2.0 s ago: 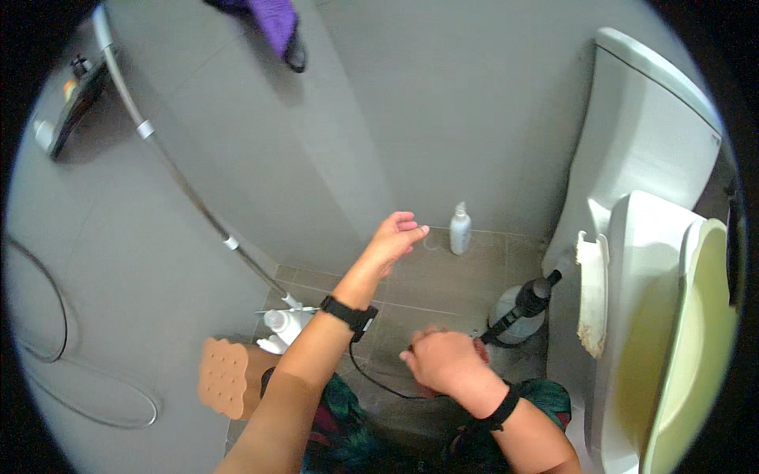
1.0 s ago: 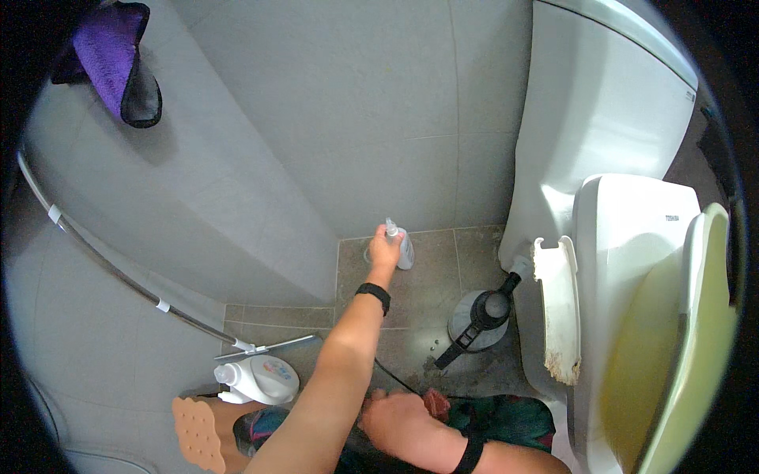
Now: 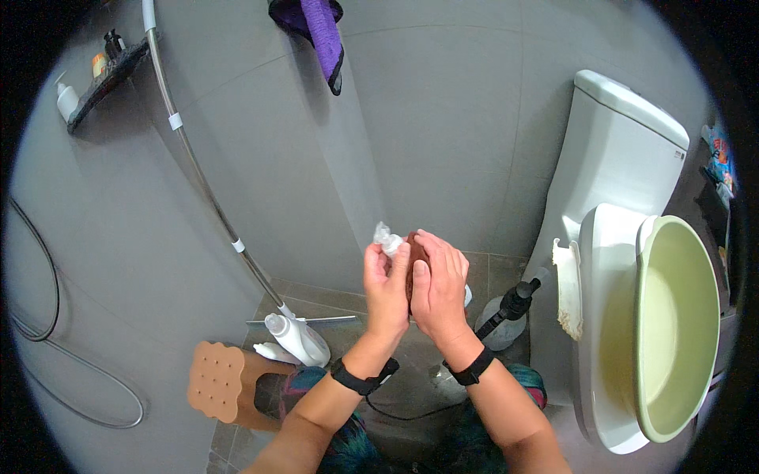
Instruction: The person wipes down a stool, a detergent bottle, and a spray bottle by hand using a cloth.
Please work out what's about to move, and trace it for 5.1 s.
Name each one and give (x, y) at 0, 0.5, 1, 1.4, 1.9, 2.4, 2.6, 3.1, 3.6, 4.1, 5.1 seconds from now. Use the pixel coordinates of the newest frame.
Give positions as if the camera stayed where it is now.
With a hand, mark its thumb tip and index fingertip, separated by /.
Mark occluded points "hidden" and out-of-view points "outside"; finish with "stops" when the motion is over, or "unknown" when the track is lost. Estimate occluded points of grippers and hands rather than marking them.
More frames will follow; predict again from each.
white pump bottle: (401, 256) (359, 266) (385, 272) (375, 276) (344, 280) (379, 265) (387, 270) (397, 274) (413, 280) (406, 281) (402, 277)
brown cloth: (414, 255) (410, 320) (409, 316) (404, 325) (403, 355) (429, 325) (417, 323) (415, 333) (421, 319) (427, 332) (411, 315)
left hand: (393, 243)/(393, 239) (335, 239)/(342, 230) (393, 261)/(385, 251) (373, 248)/(368, 237) (298, 240)/(325, 226) (320, 239)/(364, 228) (363, 246)/(382, 240) (371, 251)/(389, 243) (399, 261)/(408, 253) (398, 268)/(394, 253) (398, 268)/(396, 258)
right hand: (423, 261)/(428, 237) (430, 269)/(431, 277) (424, 257)/(418, 256) (418, 272)/(413, 268) (404, 285)/(384, 302) (439, 264)/(436, 266) (422, 278)/(427, 260) (427, 274)/(425, 257) (436, 260)/(428, 240) (443, 263)/(433, 269) (427, 275)/(427, 257)

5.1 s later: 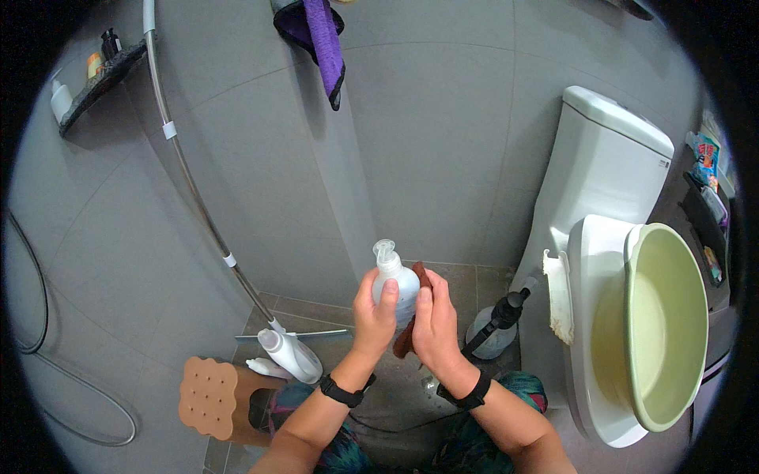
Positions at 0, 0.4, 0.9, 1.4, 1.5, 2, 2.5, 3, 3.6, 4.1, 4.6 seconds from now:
white pump bottle: (400, 292) (407, 298) (394, 295) (390, 271) (387, 272) (434, 302) (380, 283) (398, 274) (436, 324) (423, 300) (425, 312)
brown cloth: (409, 328) (416, 339) (422, 355) (412, 334) (405, 339) (448, 346) (414, 360) (442, 297) (475, 330) (440, 338) (463, 320)
left hand: (396, 283)/(392, 272) (410, 291)/(405, 278) (361, 277)/(379, 257) (398, 275)/(370, 245) (393, 275)/(372, 248) (441, 321)/(424, 272) (333, 272)/(377, 234) (421, 285)/(399, 261) (450, 335)/(445, 298) (437, 316)/(419, 291) (442, 326)/(433, 289)
right hand: (425, 288)/(423, 271) (433, 286)/(425, 266) (422, 288)/(402, 301) (431, 286)/(427, 279) (419, 298)/(422, 275) (443, 258)/(427, 262) (431, 281)/(409, 294) (457, 267)/(449, 253) (468, 255)/(433, 270) (436, 276)/(441, 269) (449, 281)/(443, 251)

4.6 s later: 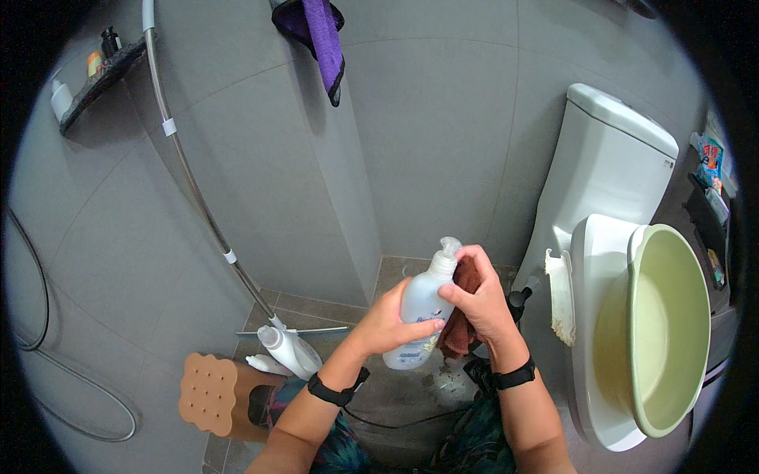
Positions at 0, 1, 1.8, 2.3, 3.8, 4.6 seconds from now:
white pump bottle: (422, 312) (419, 309) (431, 310) (393, 274) (412, 298) (364, 273)
brown cloth: (460, 320) (454, 318) (456, 329) (412, 327) (440, 329) (410, 346)
left hand: (439, 325)/(431, 288) (436, 325)/(423, 293) (442, 334)/(429, 299) (400, 278)/(394, 262) (425, 306)/(415, 270) (358, 268)/(344, 240)
right hand: (446, 280)/(441, 250) (441, 282)/(439, 259) (458, 270)/(441, 268) (424, 294)/(431, 275) (445, 273)/(431, 282) (414, 303)/(388, 321)

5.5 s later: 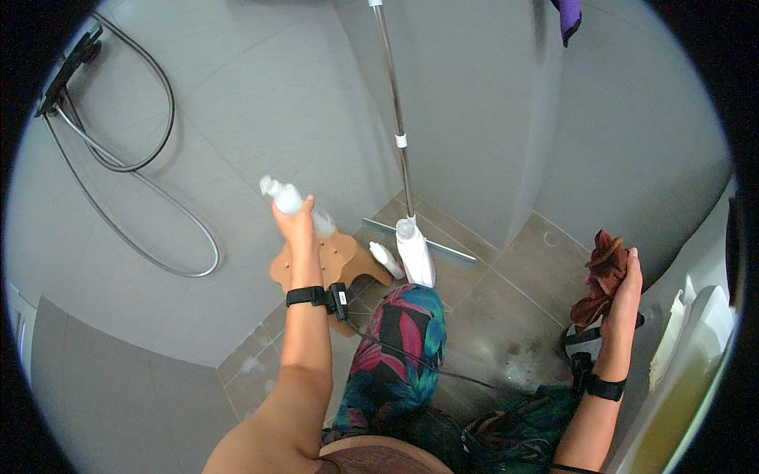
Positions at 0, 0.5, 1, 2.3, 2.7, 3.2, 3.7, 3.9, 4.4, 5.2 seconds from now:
white pump bottle: (301, 209) (298, 243) stops
brown cloth: (601, 277) (590, 272) (637, 269) (599, 279) (608, 271) (558, 283) (549, 285) (585, 234) (574, 167) (551, 268)
pressure spray bottle with black top: (586, 341) (586, 341) (586, 341) (499, 285) (470, 266) (480, 260) stops
left hand: (312, 199)/(287, 193) (309, 233)/(281, 234) (321, 215)/(294, 213) (503, 291)/(503, 284) (453, 276)/(441, 265) (547, 270)/(560, 272) (541, 254)/(547, 258) (543, 235)/(544, 229) (558, 213)/(562, 188) (554, 287)/(547, 271)
right hand: (633, 249)/(606, 244) (619, 243)/(596, 246) (670, 260)/(648, 249) (624, 265)/(624, 263) (640, 248)/(623, 238) (585, 249)/(575, 242) (598, 236)/(598, 244) (621, 196)/(626, 205) (544, 101)/(567, 114) (548, 252)/(534, 254)

